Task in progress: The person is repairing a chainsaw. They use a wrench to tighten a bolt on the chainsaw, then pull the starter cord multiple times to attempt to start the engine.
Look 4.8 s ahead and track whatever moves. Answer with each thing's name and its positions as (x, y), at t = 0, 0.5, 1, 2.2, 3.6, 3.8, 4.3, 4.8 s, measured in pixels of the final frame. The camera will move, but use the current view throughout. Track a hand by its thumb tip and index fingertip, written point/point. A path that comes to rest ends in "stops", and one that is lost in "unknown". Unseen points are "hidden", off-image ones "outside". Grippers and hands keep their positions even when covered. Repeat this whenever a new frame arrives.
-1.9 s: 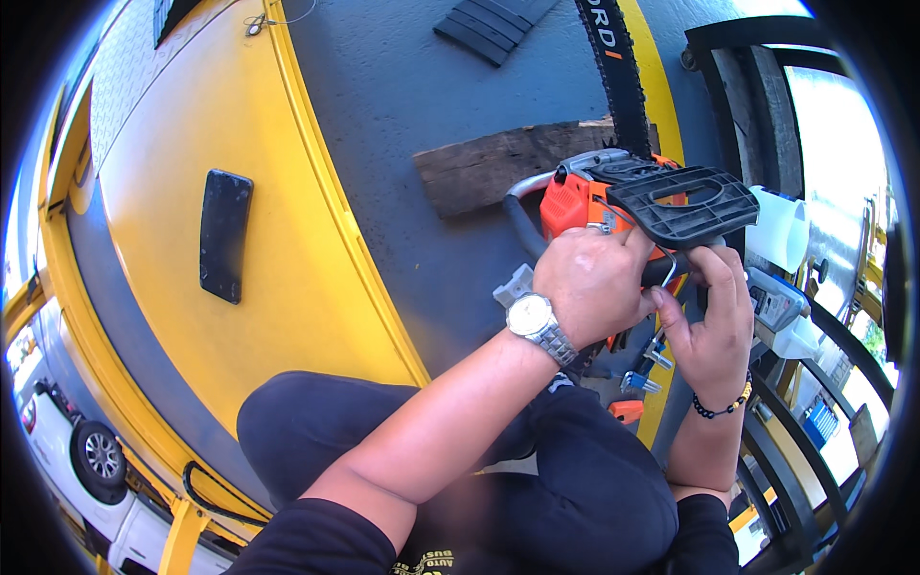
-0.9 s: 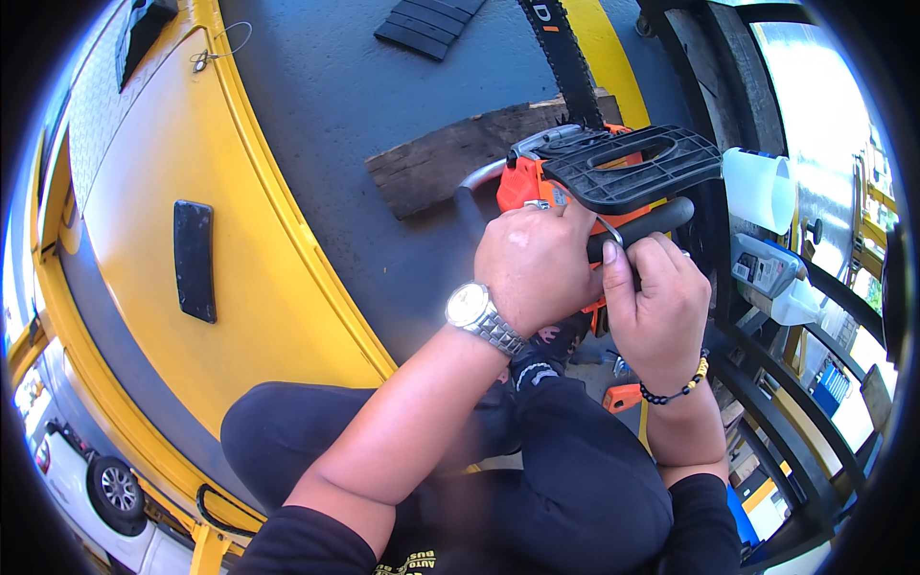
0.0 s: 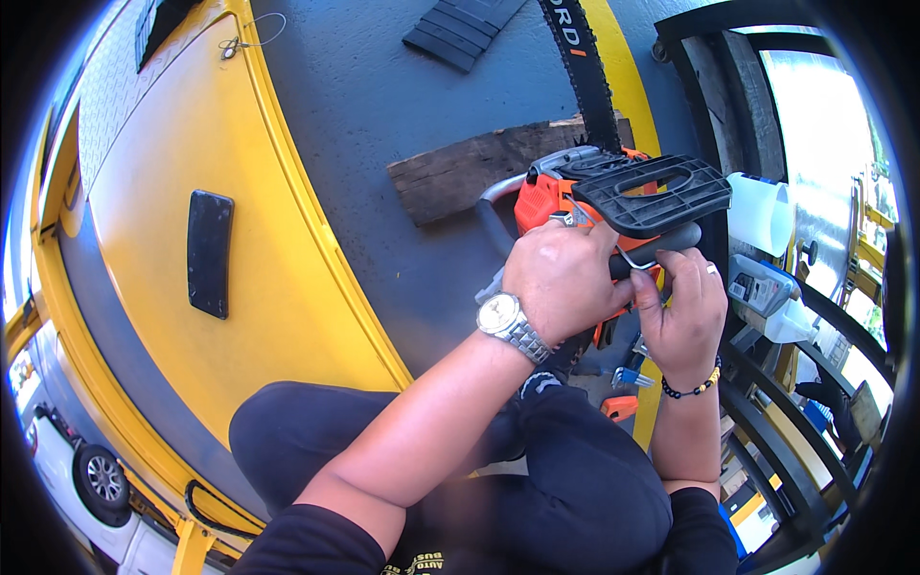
orange chainsaw: (586, 204) (588, 204) (590, 213) (595, 220) stops
silver hex key wrench: (630, 262) (630, 240) hidden hidden (557, 195) (576, 338) (555, 306) (588, 304)
left hand: (622, 276)/(602, 249) (619, 265)/(617, 231) (614, 242)/(612, 219) (585, 180)/(563, 176) (586, 215)/(579, 168) (595, 342)/(605, 300) (574, 324)/(569, 285) (608, 318)/(588, 283)
right hand: (642, 269)/(660, 258) (634, 258)/(651, 276) (627, 239)/(638, 256) outside outside outside outside outside

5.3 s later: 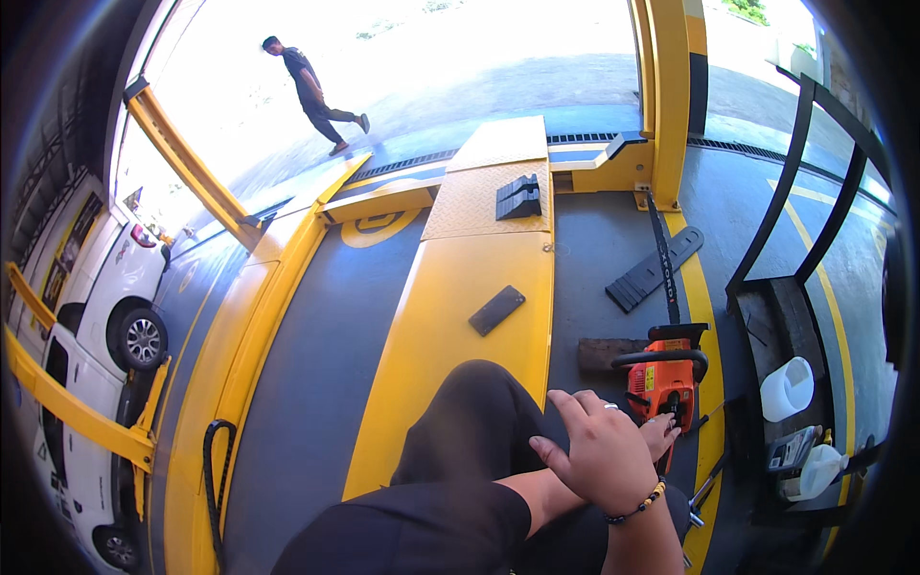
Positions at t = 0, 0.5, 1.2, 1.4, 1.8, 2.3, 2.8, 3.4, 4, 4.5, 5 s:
orange chainsaw: (664, 377) (664, 377) (664, 377) (664, 377) (665, 383) (646, 383) (651, 386) stops
silver hex key wrench: hidden hidden (654, 422) (642, 414) (645, 421) (654, 423) (669, 425) (631, 404) (600, 386) stops
left hand: (673, 429)/(668, 416) (668, 420)/(654, 416) (659, 430)/(651, 419) (645, 422)/(643, 414) (635, 425)/(642, 421) (633, 429)/(650, 428) (646, 439)/(666, 436) (572, 410)/(573, 412) (634, 388)/(644, 381) (646, 385)/(667, 372) (654, 415)/(674, 373)
right hand: (534, 444)/(557, 399) (533, 411)/(554, 371) (564, 396)/(572, 381) (574, 432)/(589, 402) (685, 439)/(690, 441) (676, 409)/(685, 413) (666, 422)/(688, 378) (668, 423)/(687, 382) (662, 415)/(674, 414) (673, 419)/(690, 394) (667, 417)/(689, 392)

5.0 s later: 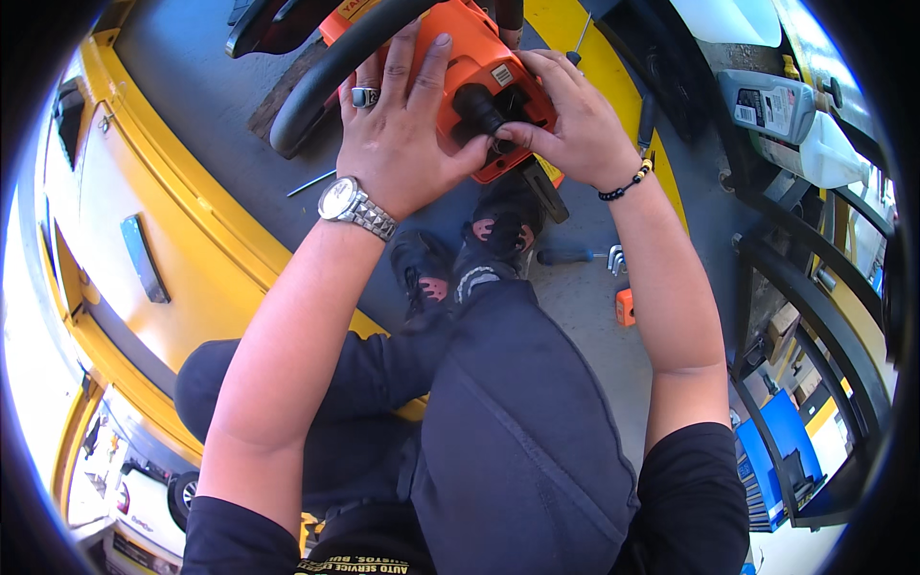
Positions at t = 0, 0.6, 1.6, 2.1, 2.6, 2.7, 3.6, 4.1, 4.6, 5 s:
orange chainsaw: (446, 65) (442, 69) (417, 68) (406, 61) (403, 62) (401, 60) (389, 59) (381, 61) stops
left hand: (471, 138)/(447, 41) (471, 136)/(448, 41) (465, 122)/(456, 49) (407, 67)/(407, 21) (393, 59)/(399, 13) (391, 57)/(395, 14) (387, 55)/(390, 10) (331, 46)/(346, 4) (329, 47)/(334, 4) (340, 53)/(339, 6)
right hand: (502, 130)/(517, 54) (497, 118)/(515, 51) (537, 173)/(548, 153) (529, 143)/(536, 129) (534, 143)/(537, 132) (534, 144)/(537, 132) (526, 144)/(530, 132) (521, 142)/(522, 127) (515, 139)/(517, 124) (529, 140)/(527, 135)

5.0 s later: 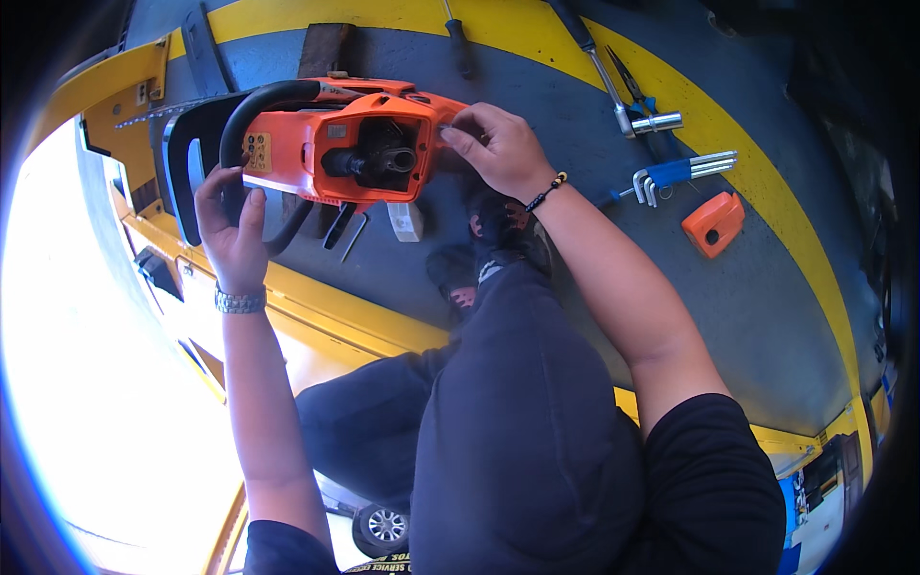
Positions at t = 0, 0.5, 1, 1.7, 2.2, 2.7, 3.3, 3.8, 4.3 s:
orange chainsaw: (319, 147) (316, 148) (306, 165) (289, 179) (272, 185) (269, 185) (283, 173) (293, 166) (286, 176)
white air filter: (405, 221) (405, 221) (405, 221) (403, 278) (431, 202) (423, 167) (408, 159) (407, 157) (387, 161)
left hand: (254, 194)/(234, 170) (271, 185)/(248, 157) (270, 210)/(245, 164) (290, 199)/(254, 161) (292, 215)/(254, 168) (292, 217)/(254, 170) (290, 218)/(252, 171) (289, 215)/(249, 169) (260, 193)/(255, 159)
right hand: (446, 134)/(455, 127) (462, 182)/(480, 138) (461, 259)/(477, 236) (427, 319)/(405, 229) (439, 212)/(452, 115) (409, 172)/(439, 109) (382, 170)/(418, 102) (409, 200)/(411, 110) (354, 270)/(371, 211)

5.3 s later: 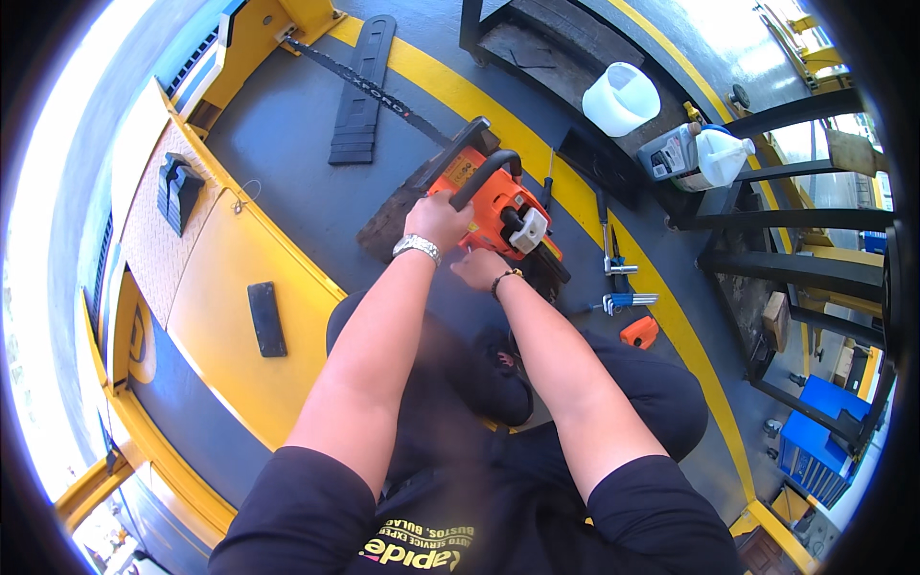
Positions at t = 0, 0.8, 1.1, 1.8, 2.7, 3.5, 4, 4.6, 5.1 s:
left hand: (468, 204)/(452, 212) (447, 197)/(432, 202) (441, 199)/(427, 208) (439, 209)/(428, 218) (430, 214)/(421, 218) (441, 209)/(427, 218) (447, 213)/(432, 221) stops
right hand: (450, 269)/(461, 271) (485, 271)/(493, 252) (554, 254)/(546, 248) (534, 245)/(521, 212) (530, 243)/(517, 213) (529, 243)/(519, 212) (531, 244)/(524, 213) stops

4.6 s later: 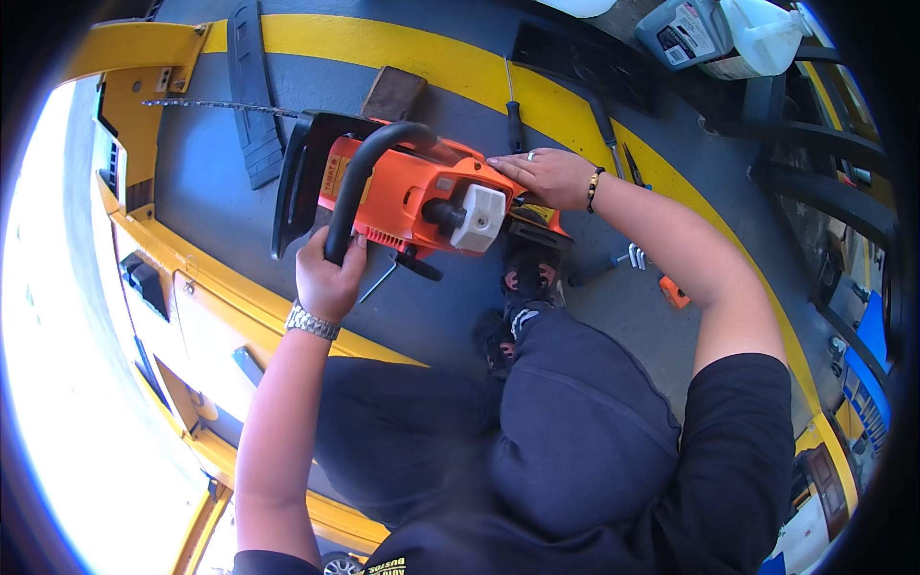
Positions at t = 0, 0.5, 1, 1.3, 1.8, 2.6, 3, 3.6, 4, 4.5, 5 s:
right hand: (517, 199)/(494, 162) (519, 193)/(496, 163) (520, 193)/(494, 161) (516, 195)/(493, 163) (519, 193)/(496, 162) (533, 189)/(505, 158) (527, 191)/(503, 162) (517, 197)/(496, 166) (519, 196)/(493, 161) (519, 205)/(494, 167) (518, 207)/(490, 166)

